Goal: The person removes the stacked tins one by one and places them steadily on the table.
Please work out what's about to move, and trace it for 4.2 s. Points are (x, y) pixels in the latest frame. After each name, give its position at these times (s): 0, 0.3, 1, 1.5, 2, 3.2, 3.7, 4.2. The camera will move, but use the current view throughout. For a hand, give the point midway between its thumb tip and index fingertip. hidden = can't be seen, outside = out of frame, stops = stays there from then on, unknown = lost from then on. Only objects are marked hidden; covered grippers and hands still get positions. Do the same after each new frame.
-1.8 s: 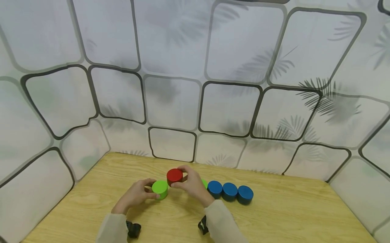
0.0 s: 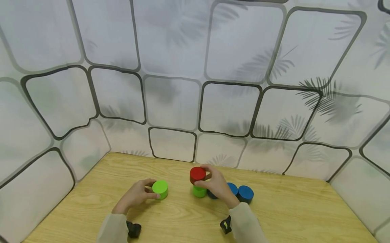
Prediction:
red round tin: (197, 175) (201, 175) (210, 173) (216, 175) (222, 176) (237, 178) (243, 179) (249, 181)
right hand: (197, 174) (201, 174) (210, 172) (215, 174) (221, 175) (236, 177) (242, 179) (248, 180)

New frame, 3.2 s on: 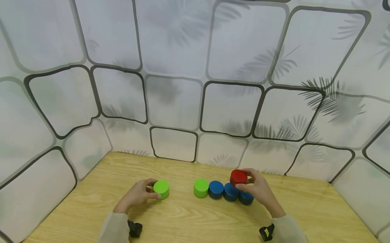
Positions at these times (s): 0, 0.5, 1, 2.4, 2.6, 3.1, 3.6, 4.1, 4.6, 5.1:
red round tin: (238, 178) (244, 179) (251, 181) (259, 185) (260, 186) (263, 188) (263, 193) (262, 196) stops
right hand: (238, 177) (244, 179) (250, 180) (257, 185) (259, 186) (262, 187) (263, 193) (262, 197) (264, 188) unknown

